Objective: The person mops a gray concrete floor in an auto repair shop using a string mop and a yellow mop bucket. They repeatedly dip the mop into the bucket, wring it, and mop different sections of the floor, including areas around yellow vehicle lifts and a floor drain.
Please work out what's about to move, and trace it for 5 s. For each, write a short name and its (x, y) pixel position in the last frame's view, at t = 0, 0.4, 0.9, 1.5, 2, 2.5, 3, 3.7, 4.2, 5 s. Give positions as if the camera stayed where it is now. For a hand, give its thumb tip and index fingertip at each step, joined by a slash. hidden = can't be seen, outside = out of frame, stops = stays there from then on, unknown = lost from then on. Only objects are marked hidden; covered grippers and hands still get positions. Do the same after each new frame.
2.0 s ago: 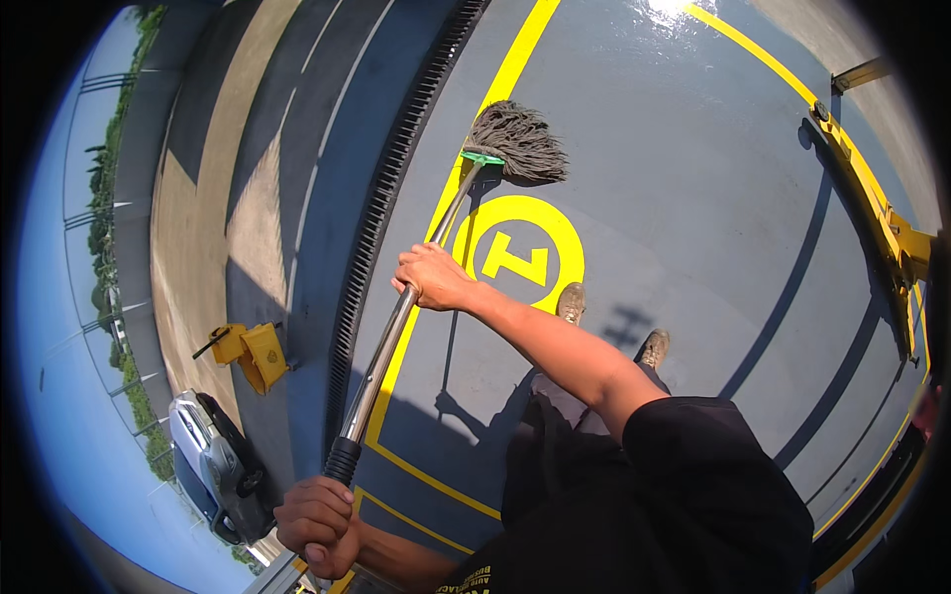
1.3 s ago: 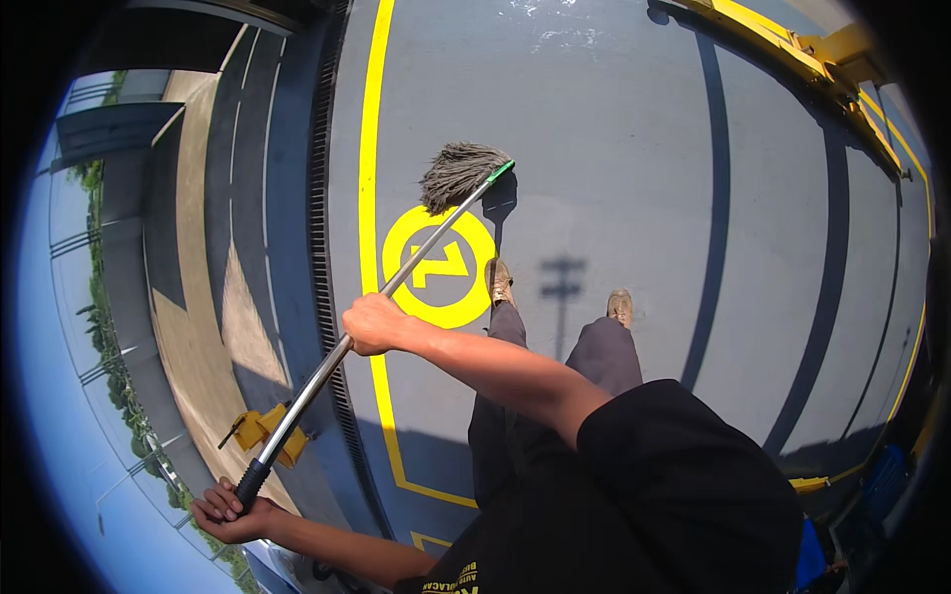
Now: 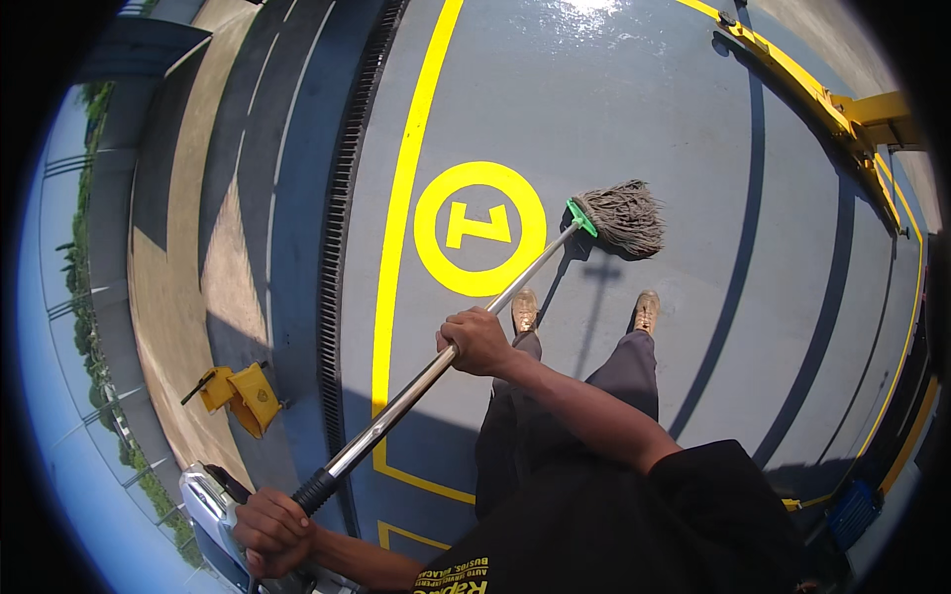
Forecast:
string mop with metal handle and green clamp: (523, 279) (324, 254) (503, 333) (814, 431) (740, 415) (686, 387) (786, 446) (716, 526) (762, 485) (678, 551)
left hand: (252, 554)/(279, 553) (340, 419)/(356, 435) (237, 591)/outside (792, 488)/(774, 488) (621, 462)/(616, 436) (533, 448)/(521, 424) (745, 468)/(744, 459) (661, 556)/(664, 525) (731, 527)/(750, 510) outside
right hand: (445, 343)/(452, 345) (339, 292)/(346, 286) (420, 397)/(424, 390) (785, 406)/(779, 412) (680, 394)/(686, 399) (617, 386)/(625, 383) (747, 441)/(737, 438) (671, 521)/(664, 523) (738, 478)/(735, 481) (616, 553)/(608, 555)

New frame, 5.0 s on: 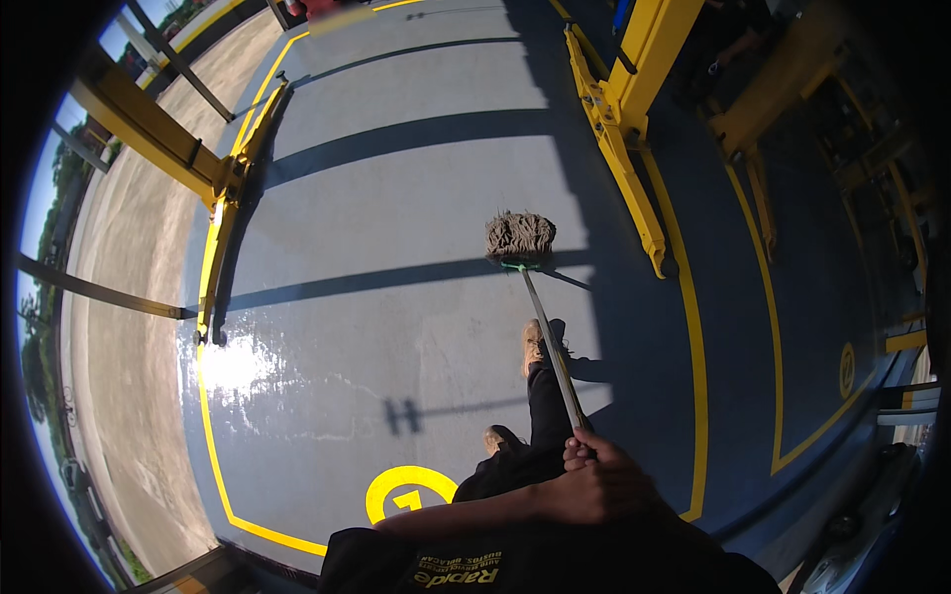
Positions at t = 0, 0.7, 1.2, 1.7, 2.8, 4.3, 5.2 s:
string mop with metal handle and green clamp: (545, 330) (548, 169) (600, 234) (675, 345) (710, 320) (561, 562) outside
left hand: (620, 503)/(637, 483) (587, 280)/(585, 255) (669, 385)/(662, 354) (724, 485)/(726, 471) (766, 457)/(772, 438) outside outside
right hand: (570, 423)/(571, 436) (554, 200)/(556, 209) (625, 308)/(621, 313) (654, 423)/(659, 439) (725, 412)/(716, 418) (540, 501)/(542, 493) outside

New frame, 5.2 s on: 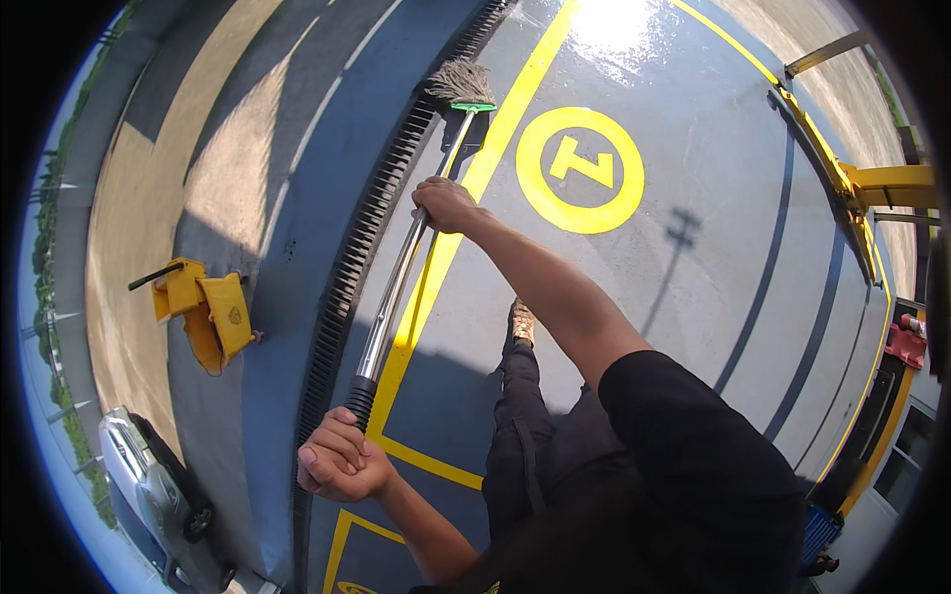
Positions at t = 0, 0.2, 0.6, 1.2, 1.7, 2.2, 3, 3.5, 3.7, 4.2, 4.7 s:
string mop with metal handle and green clamp: (441, 175) (511, 200) (755, 322) (766, 357) (524, 228) (465, 207) (752, 428) (623, 405) (489, 376) (396, 334) (704, 465)
left hand: (301, 446)/(337, 465) (240, 486)/(284, 505) (719, 349)/(689, 388) (754, 336)/(743, 368) outside (173, 586)/outside (768, 434)/(750, 450) (449, 481)/(451, 500) outside outside outside
right hand: (419, 212)/(424, 208) (454, 255)/(459, 249) (677, 314)/(678, 319) (744, 347)/(746, 352) (443, 283)/(448, 284) (390, 268)/(391, 261) (729, 412)/(728, 420) (596, 375)/(598, 384) (410, 390)/(424, 394) (340, 365)/(342, 356) (648, 440)/(644, 444)

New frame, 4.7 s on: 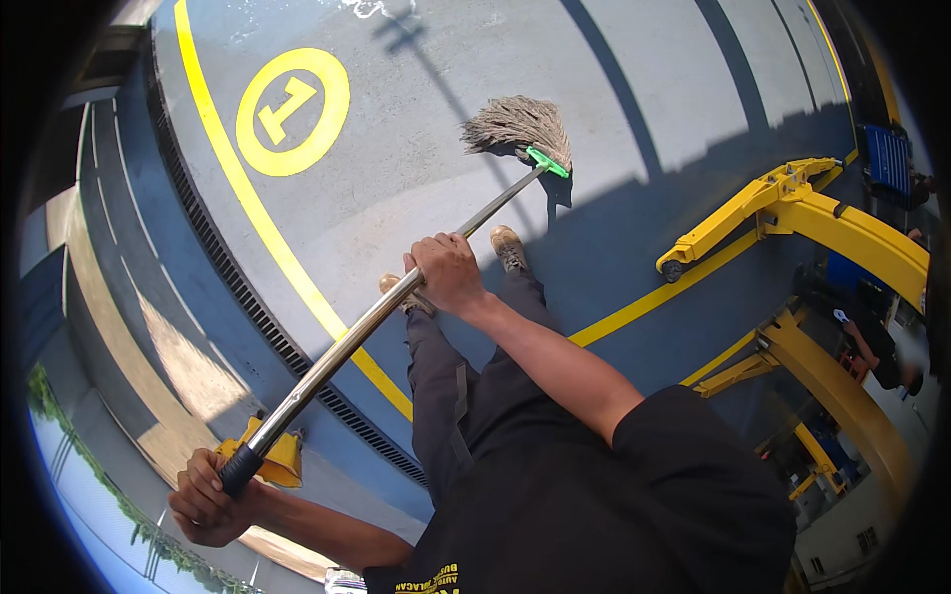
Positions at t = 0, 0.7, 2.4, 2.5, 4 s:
string mop with metal handle and green clamp: (470, 227) (527, 252) (693, 335) (696, 336) (436, 480)
left hand: (172, 511)/(205, 521) (337, 375)/(363, 393) (640, 406)/(629, 426) (644, 405)/(633, 426) outside
right hand: (410, 258)/(422, 262) (550, 209)/(561, 213) (674, 286)/(680, 288) (680, 289)/(686, 290) (412, 498)/(414, 495)

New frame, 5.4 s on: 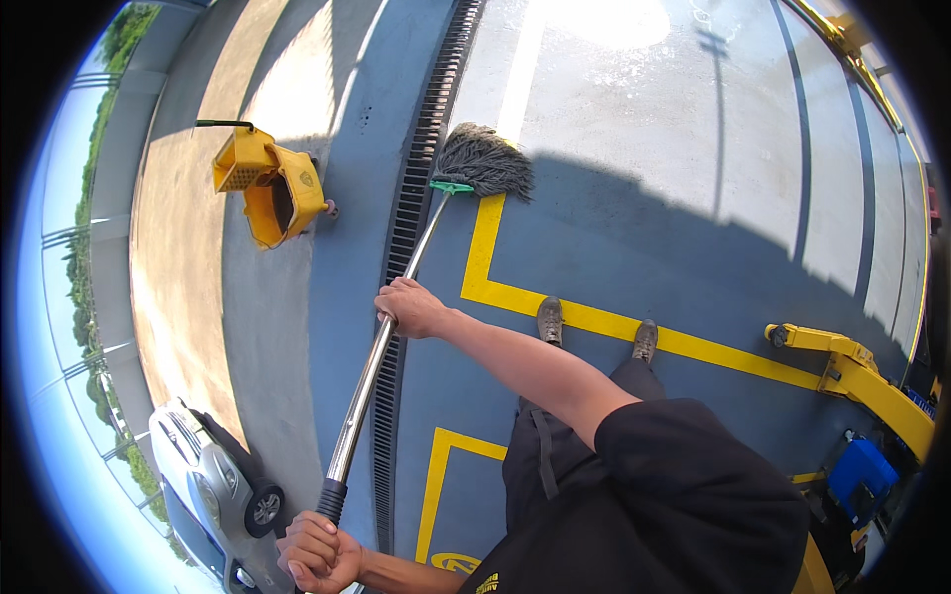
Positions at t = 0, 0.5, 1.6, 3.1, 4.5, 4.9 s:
string mop with metal handle and green clamp: (413, 264) (539, 295) (600, 362) (761, 455) (551, 410) (778, 438)
left hand: (295, 564)/(326, 569) (214, 570)/(253, 583) (316, 522)/(325, 520) (736, 510)/(721, 510) (261, 584)/(288, 592) (768, 461)/(765, 464)
right hand: (388, 319)/(392, 318) (457, 344)/(457, 344) (540, 347)/(547, 354) (753, 422)/(751, 428) (464, 444)/(464, 445) (746, 405)/(747, 406)

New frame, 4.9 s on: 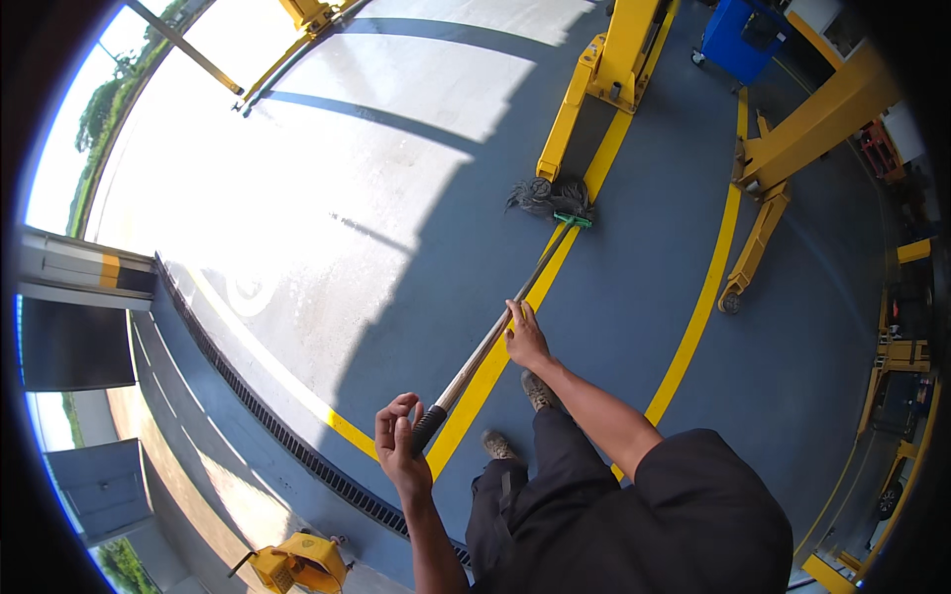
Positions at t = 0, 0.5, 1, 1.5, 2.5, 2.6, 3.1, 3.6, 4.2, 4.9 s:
string mop with metal handle and green clamp: (513, 307) (586, 275) (565, 242) (648, 161) (649, 123) (640, 123) (563, 280) (439, 536) (330, 451) (265, 547)
left hand: (390, 432)/(401, 430) (599, 380)/(608, 383) (535, 387)/(536, 397) (682, 265)/(689, 283) (662, 189)/(662, 197) (648, 195)/(633, 196) (505, 420)/(533, 431) outside outside outside
right hand: (496, 328)/(507, 319) (589, 341)/(571, 339) (524, 309)/(522, 325) (646, 219)/(649, 231) (643, 156)/(634, 167) (628, 155)/(620, 166) (525, 329)/(518, 347) (476, 464)/(463, 454) (335, 460)/(346, 458) (270, 550)/(280, 551)

